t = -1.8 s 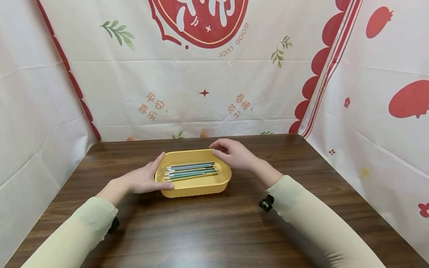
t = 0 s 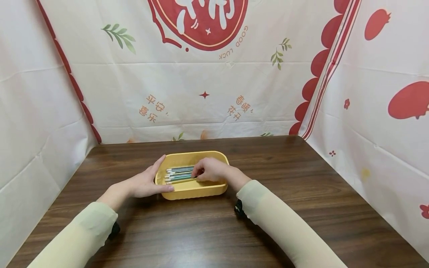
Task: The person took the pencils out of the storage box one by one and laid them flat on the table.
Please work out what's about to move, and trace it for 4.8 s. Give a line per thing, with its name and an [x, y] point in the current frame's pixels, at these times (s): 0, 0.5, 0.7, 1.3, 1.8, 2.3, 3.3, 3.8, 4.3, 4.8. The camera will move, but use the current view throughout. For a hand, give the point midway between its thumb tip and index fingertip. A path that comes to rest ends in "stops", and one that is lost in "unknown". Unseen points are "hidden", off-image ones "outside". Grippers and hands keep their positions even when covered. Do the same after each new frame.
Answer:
yellow pencil: [190, 180] [190, 180] [191, 180] [191, 178] [192, 173] [196, 165] [243, 149] [253, 150] [253, 156] [252, 157]
right hand: [202, 180] [201, 180] [201, 180] [202, 179] [197, 175] [201, 166] [247, 149] [257, 150] [256, 156] [256, 157]

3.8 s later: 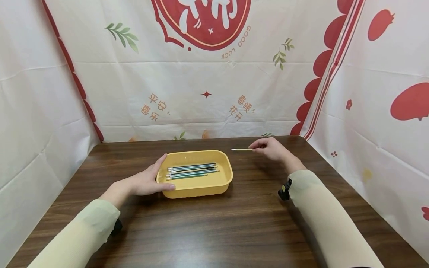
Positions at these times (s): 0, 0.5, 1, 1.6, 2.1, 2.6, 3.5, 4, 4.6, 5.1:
right hand: [258, 150] [258, 156] [258, 157] [258, 157] [257, 157] [257, 157] [252, 150] [237, 147] [214, 154] [199, 161]

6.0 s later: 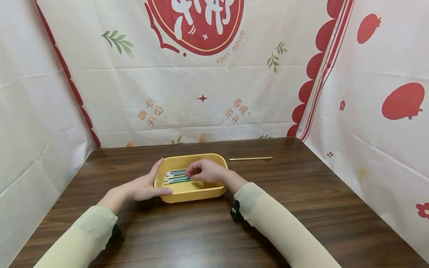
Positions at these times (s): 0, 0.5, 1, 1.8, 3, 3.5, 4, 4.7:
short green pencil: [184, 181] [186, 181] [188, 182] [188, 177] [215, 154] [235, 147] [249, 153] [252, 164]
right hand: [195, 178] [197, 182] [197, 183] [194, 178] [218, 155] [239, 148] [253, 153] [255, 164]

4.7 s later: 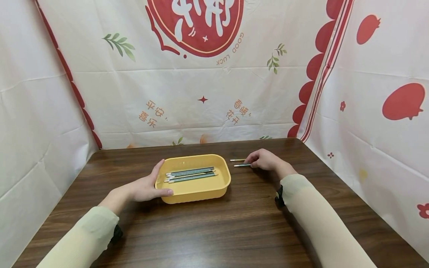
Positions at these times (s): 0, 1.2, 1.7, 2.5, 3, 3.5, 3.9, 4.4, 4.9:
right hand: [255, 165] [253, 163] [252, 163] [251, 160] [238, 159] [219, 159] [207, 163] [199, 168] [197, 178]

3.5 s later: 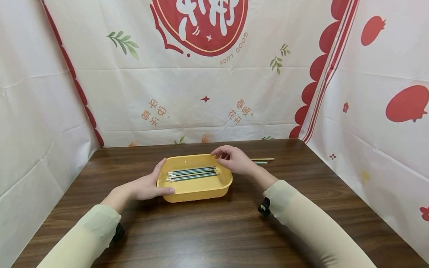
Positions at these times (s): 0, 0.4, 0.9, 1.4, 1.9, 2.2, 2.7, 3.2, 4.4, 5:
long green pencil: [195, 177] [195, 177] [195, 177] [195, 177] [195, 179] [195, 179] [195, 181] [196, 180] [200, 164] [219, 156]
right hand: [221, 158] [210, 162] [201, 168] [199, 177] [200, 180] [200, 181] [200, 181] [200, 181] [202, 165] [223, 157]

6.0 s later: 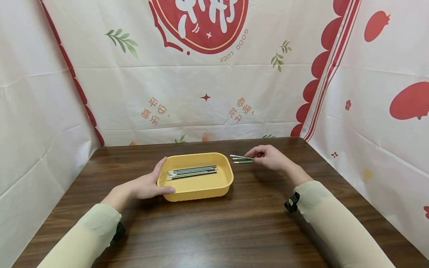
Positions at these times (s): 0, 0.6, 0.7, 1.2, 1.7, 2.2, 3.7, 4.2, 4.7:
long green pencil: [254, 159] [258, 165] stops
right hand: [257, 158] [260, 165] [260, 166] [261, 166] [261, 166] [260, 166] [228, 156] [216, 161] [206, 164]

